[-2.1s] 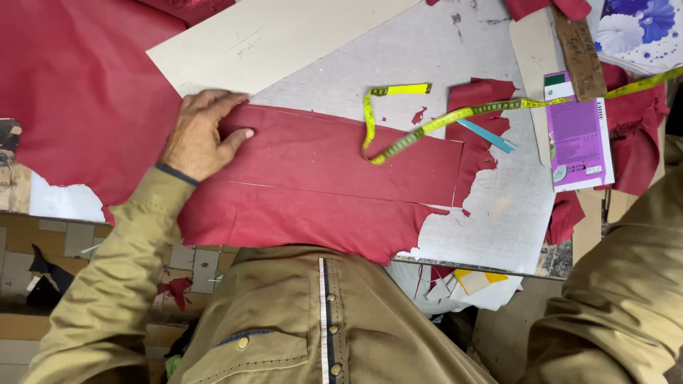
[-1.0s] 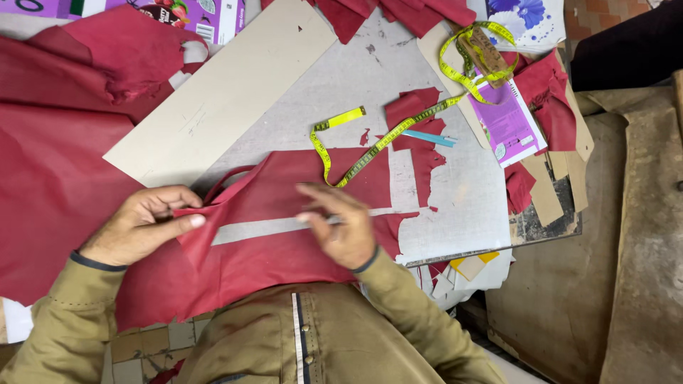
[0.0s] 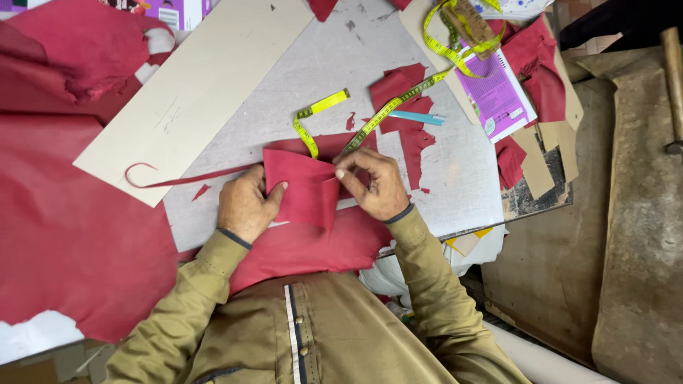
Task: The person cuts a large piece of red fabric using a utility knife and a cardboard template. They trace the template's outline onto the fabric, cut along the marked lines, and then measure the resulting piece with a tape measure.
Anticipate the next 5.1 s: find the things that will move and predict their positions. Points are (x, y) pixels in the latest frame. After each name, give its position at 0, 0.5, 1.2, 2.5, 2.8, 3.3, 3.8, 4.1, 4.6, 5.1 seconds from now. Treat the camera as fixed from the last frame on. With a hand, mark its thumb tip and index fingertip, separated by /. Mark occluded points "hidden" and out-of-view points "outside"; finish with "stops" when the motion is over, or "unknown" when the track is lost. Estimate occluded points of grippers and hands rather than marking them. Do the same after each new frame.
large red leather hide: (64, 208) (64, 208) (64, 208) (57, 166) (36, 165) (29, 154) (68, 172) (42, 172) (166, 220) (166, 220)
wide rectangular red leather panel: (302, 187) (265, 127) outside hidden hidden hidden outside stops
thin silver pen: (349, 182) (398, 150) (404, 144) hidden hidden hidden (397, 164) (425, 154) (471, 138) (529, 142)
left hand: (287, 192)/(272, 182) (240, 118)/(253, 98) outside outside (54, 212)/outside (65, 214)/outside (114, 223)/(88, 213) (238, 221)/(234, 204) (280, 198)/(282, 179) (283, 202)/(282, 185)
right hand: (338, 175)/(340, 166) (376, 149)/(374, 132) (380, 139)/(379, 122) (379, 152)/(395, 149) (379, 148)/(394, 144) (380, 146)/(395, 142) (383, 153)/(395, 138) (410, 134)/(401, 122) (476, 145)/(475, 130) (541, 144)/(543, 142)

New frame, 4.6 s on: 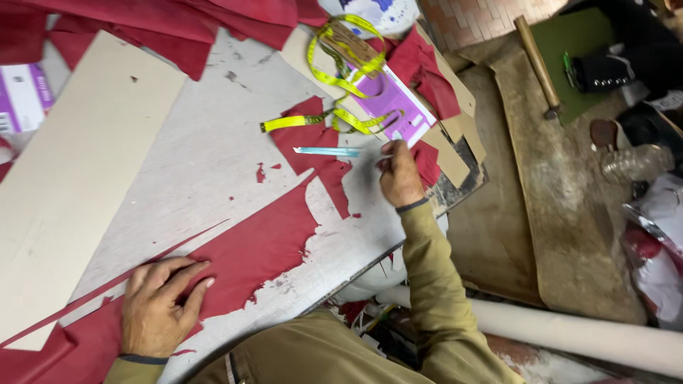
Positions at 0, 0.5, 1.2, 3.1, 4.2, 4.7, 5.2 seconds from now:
thin silver pen: (384, 157) (437, 142) hidden hidden hidden hidden hidden
red suede pattern piece: hidden hidden hidden (203, 22) (220, 270) (206, 290) (194, 290)
left hand: (207, 282)/(203, 261) (214, 281)/(207, 265) (218, 280)/(210, 264) outside (163, 324)/(134, 312) (134, 339)/(85, 314) (104, 335)/(65, 323)
right hand: (391, 162)/(385, 150) (447, 142)/(448, 139) (448, 145)/(444, 135) (201, 41)/(196, 35) (269, 242)/(275, 213) (282, 239)/(282, 225) (257, 267)/(252, 253)

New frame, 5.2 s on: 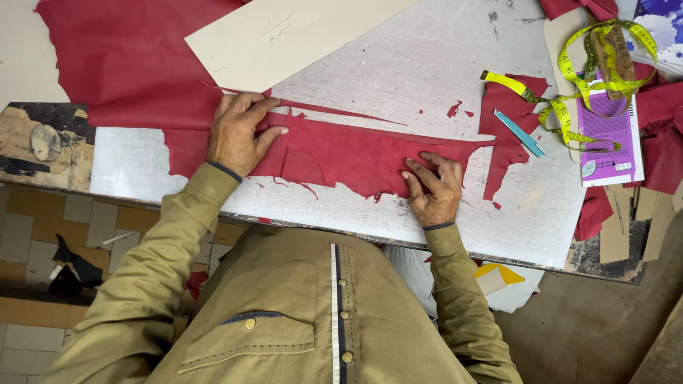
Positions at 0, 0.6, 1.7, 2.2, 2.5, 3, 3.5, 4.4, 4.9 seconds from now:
large red leather hide: (144, 69) (144, 69) (144, 69) (144, 69) (144, 69) (144, 69) (146, 64) (162, 74) (162, 74)
red suede pattern piece: (347, 155) (368, 124) (357, 157) (332, 156) (336, 157) (334, 154) (342, 157) (354, 149) (354, 149)
left hand: (286, 132)/(278, 104) (326, 186)/(320, 151) (296, 133)/(281, 120) (389, 239)/(423, 187) (386, 247)/(421, 189) (387, 247)/(425, 189) (285, 143)/(285, 120) (294, 160)/(293, 130) (294, 160)/(293, 128)
right hand: (402, 173)/(409, 159) (392, 133)/(396, 124) (462, 179)/(464, 170) (429, 200)/(447, 180) (440, 204)/(450, 192) (490, 222)/(494, 205) (413, 189)/(413, 175) (514, 200)/(525, 188) (421, 199)/(425, 189)

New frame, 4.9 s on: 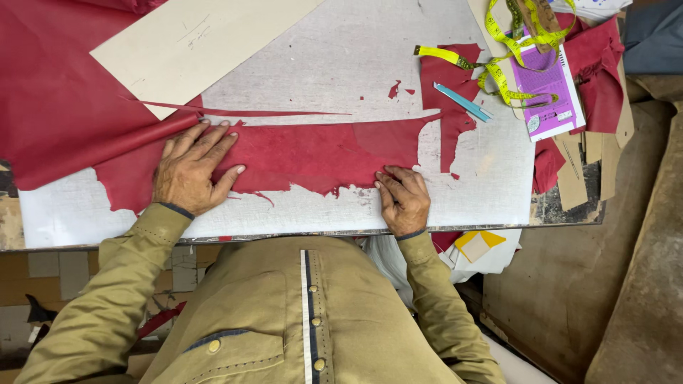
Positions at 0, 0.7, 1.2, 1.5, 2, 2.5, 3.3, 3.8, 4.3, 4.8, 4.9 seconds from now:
light blue utility knife: (462, 101) (462, 101) (462, 101) (462, 101) (458, 96) (500, 134) (360, 137) (365, 150) (375, 157) (388, 156) (389, 156)
left hand: (241, 169)/(233, 136) (231, 168)/(222, 145) (227, 169)/(224, 152) (231, 171)/(227, 153) (347, 163)/(350, 150) (347, 159)/(344, 143) (342, 165)/(344, 128) (345, 165)/(346, 127) (359, 169)/(347, 127) stops
right hand: (379, 183)/(380, 173) (377, 181)/(378, 172) (378, 180)/(379, 172) (396, 178)/(399, 168) (461, 110)/(463, 91) (507, 121)/(498, 109) (361, 141)/(359, 123) (367, 157)/(361, 137) (381, 162)/(369, 145) (398, 165)/(382, 149) (402, 166)/(384, 150)

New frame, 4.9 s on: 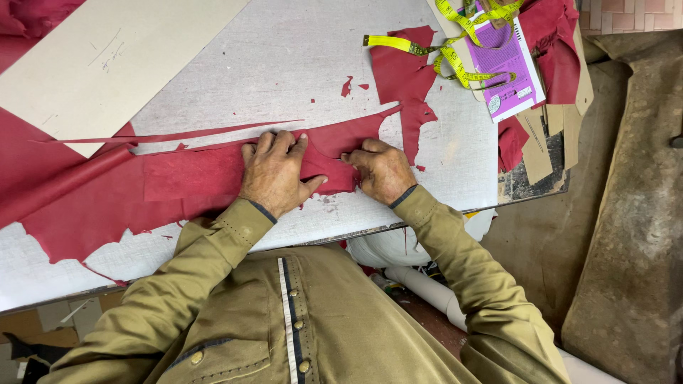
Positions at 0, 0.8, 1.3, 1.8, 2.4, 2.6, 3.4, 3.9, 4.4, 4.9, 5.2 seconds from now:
light blue utility knife: (350, 161) (358, 197) (355, 192) (354, 227) (436, 135) (421, 166) (404, 172) (231, 126) (114, 147) (119, 138) (114, 84)
long thin red leather strip: (176, 135) (176, 135) (176, 135) (176, 135) (176, 135) (176, 135) (176, 135) (176, 135) (97, 124) (98, 117) (98, 62)
small pointed red leather offcut: hidden (354, 143) (354, 143) (354, 143) (398, 118) (388, 165) (381, 182) (363, 177) stops
left hand: (323, 184)/(302, 140) (337, 188)/(338, 177) (335, 189)/(344, 168) (337, 192)/(344, 172) (334, 187)/(345, 173) (335, 187)/(345, 174) (332, 186)/(342, 168) (225, 226)/(191, 188) (224, 226)/(186, 186) (222, 226)/(185, 185) (215, 222)/(182, 184)
right hand: (365, 169)/(344, 156) (352, 192)/(360, 174) (350, 190)/(355, 175) (350, 227)/(352, 209) (414, 131)/(423, 122) (402, 178)/(401, 168) (388, 188)/(385, 159) (246, 133)/(201, 137) (151, 161)/(126, 177) (155, 157)/(130, 167) (141, 104)/(119, 118)

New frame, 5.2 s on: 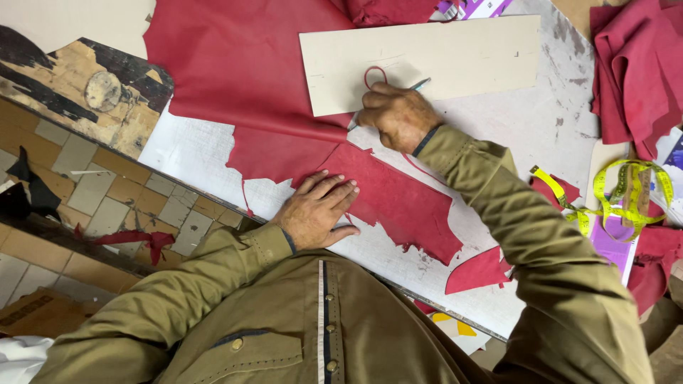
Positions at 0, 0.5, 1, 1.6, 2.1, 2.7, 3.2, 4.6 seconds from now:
light blue utility knife: (390, 103) (451, 215) (352, 205) (372, 215) (403, 228) (395, 228) (413, 241) (460, 246)
long thin red leather strip: (376, 75) (388, 124) stops
left hand: (357, 231)/(355, 188) (323, 169)/(343, 164) (300, 190)/(323, 169) (300, 191)/(320, 171) (330, 211)/(346, 190) (371, 230)/(378, 201) (370, 231)/(379, 202) (375, 235)/(391, 185)
right hand: (381, 120)/(362, 119) (451, 222)/(449, 200) (344, 204)/(334, 186) (364, 222)/(356, 199) (401, 229)/(397, 218) (387, 230)/(380, 213) (416, 252)/(411, 237) (438, 243)/(452, 248)

